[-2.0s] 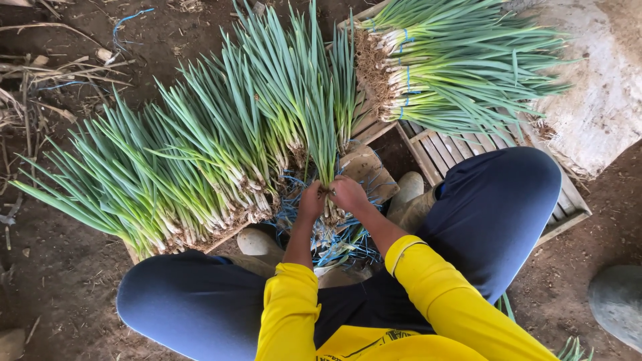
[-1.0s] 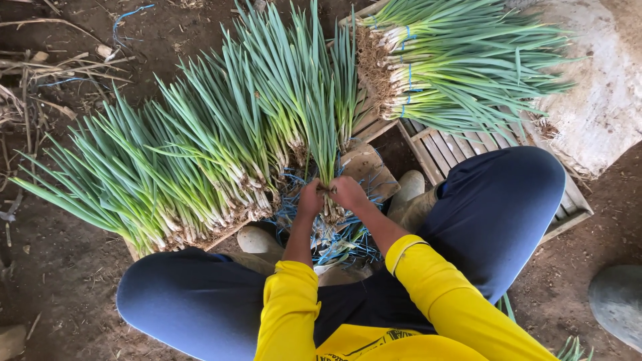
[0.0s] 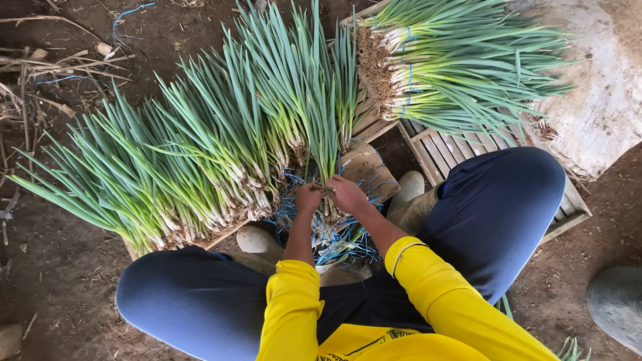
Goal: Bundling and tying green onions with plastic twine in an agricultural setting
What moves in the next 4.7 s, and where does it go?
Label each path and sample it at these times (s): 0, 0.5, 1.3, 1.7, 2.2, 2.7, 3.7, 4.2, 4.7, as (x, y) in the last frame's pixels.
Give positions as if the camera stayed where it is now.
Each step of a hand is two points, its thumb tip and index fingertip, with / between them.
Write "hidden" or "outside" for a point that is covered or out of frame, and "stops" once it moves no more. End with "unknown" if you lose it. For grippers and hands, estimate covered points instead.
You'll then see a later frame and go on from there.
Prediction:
bunch of green onions: (322, 135) (323, 135) (324, 133) (323, 134) (322, 134) (320, 135) (316, 132) (444, 64) (464, 56)
left hand: (319, 191)/(323, 190) (320, 191)/(324, 190) (321, 190)/(322, 190) (322, 191)/(322, 190) (317, 190)/(318, 191) (323, 181)/(316, 183) (325, 189)/(307, 173) (280, 166)/(276, 147) (283, 163)/(280, 147)
right hand: (329, 191)/(328, 187) (330, 189)/(330, 187) (331, 189)/(332, 186) (330, 189)/(336, 191) (328, 190)/(336, 191) (337, 187)/(333, 185) (304, 171)/(311, 157) (383, 58)/(390, 72) (435, 40)/(441, 57)

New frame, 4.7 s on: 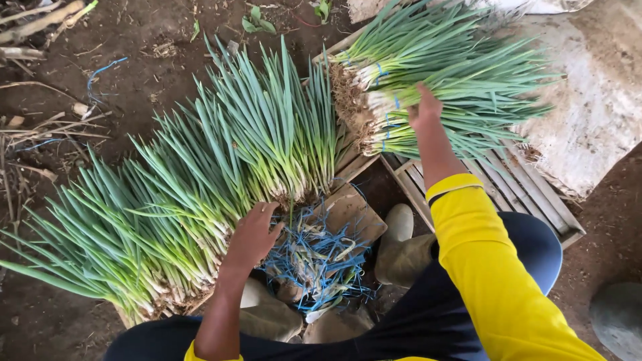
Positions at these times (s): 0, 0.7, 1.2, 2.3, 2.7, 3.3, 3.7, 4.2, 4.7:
bunch of green onions: (451, 93) (434, 106) stops
strip of blue plastic twine: hidden hidden hidden hidden (286, 239) (291, 228) (290, 235) (287, 225) (288, 217)
left hand: (280, 222)/(276, 204) (277, 223)/(273, 206) (280, 229)/(272, 207) (275, 234)/(269, 209) (271, 238)/(265, 234) (298, 240)/(282, 251) (287, 229)/(282, 230) (295, 233)/(293, 230) (297, 228)/(296, 227)
right hand: (420, 77)/(427, 90) (342, 162)/(342, 157) (321, 228)/(319, 221) (307, 245)/(321, 248) (297, 245)/(296, 239) (300, 237)/(295, 234) (301, 256)/(297, 246) (291, 224)/(288, 212) (292, 220)/(292, 215)

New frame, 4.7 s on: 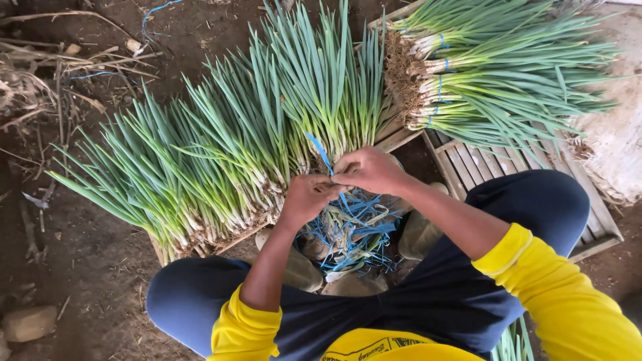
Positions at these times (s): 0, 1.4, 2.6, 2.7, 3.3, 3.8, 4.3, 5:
strip of blue plastic twine: (332, 175) (353, 204) (332, 192) (331, 193) (323, 188) (322, 189) (316, 141) (348, 144)
left hand: (339, 188)/(337, 188) (331, 178)/(329, 175) (316, 168)/(317, 165) (316, 167)/(317, 164) (310, 163)/(310, 161) (290, 156)/(294, 158) (300, 164)/(296, 162) (331, 179)/(326, 178)
right hand: (336, 179)/(336, 175) (335, 183)/(343, 168) (338, 202)/(340, 188) (339, 206)/(341, 193) (339, 176)/(343, 163) (328, 206)/(330, 198) (327, 179)/(326, 182) (339, 162)/(337, 168)

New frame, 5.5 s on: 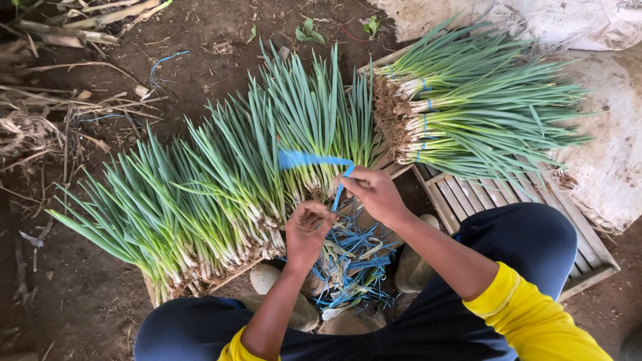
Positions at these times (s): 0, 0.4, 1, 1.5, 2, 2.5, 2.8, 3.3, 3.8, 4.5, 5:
strip of blue plastic twine: (348, 165) (364, 153) (358, 181) (360, 185) (360, 188) (374, 191) (368, 201) (346, 192) (336, 206) (302, 204) (434, 119)
left hand: (330, 214)/(325, 210) (333, 219)/(330, 213) (345, 237)/(345, 225) (344, 248)/(344, 236) (341, 245)/(340, 238) (334, 241)/(338, 232) (316, 235)/(330, 196) (287, 205)/(295, 190) (331, 212)/(334, 208) (196, 200)/(210, 198) (276, 211)/(281, 215)
right hand: (343, 176)/(339, 184) (353, 166)/(347, 171) (366, 154)/(360, 156) (369, 148)/(366, 148) (376, 144)/(368, 146) (396, 135)/(390, 146) (364, 159)/(360, 165) (348, 173)/(344, 172) (336, 192)/(333, 190) (371, 148)/(368, 152) (425, 111)/(412, 127)

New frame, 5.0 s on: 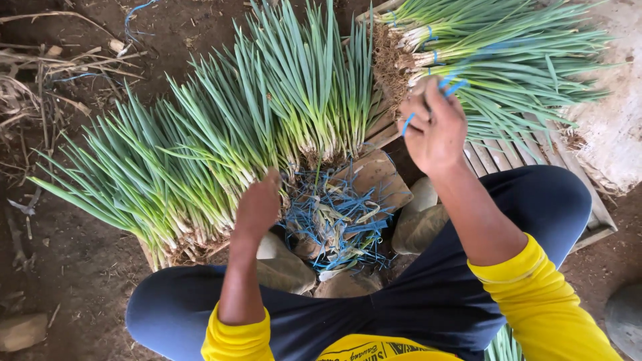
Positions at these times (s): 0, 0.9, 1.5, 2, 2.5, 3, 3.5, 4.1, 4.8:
strip of blue plastic twine: (446, 85) (320, 184) (340, 208) (338, 198) (339, 196) (330, 194) (334, 192) (306, 168) (188, 172)
left hand: (273, 185)/(278, 188) (314, 181)/(320, 182) (309, 174)/(315, 184) (340, 197)/(341, 201) (340, 192)/(334, 176) (323, 180)/(325, 174) (318, 177)/(321, 173) (254, 163)/(255, 159) (90, 198)/(96, 205)
right hand: (436, 75)/(420, 94) (333, 181)/(331, 168) (341, 165)/(337, 156) (332, 179)/(326, 162) (332, 172)/(330, 167) (330, 175)/(328, 170) (334, 171)/(330, 168) (353, 152)/(348, 154) (398, 250)/(398, 248)

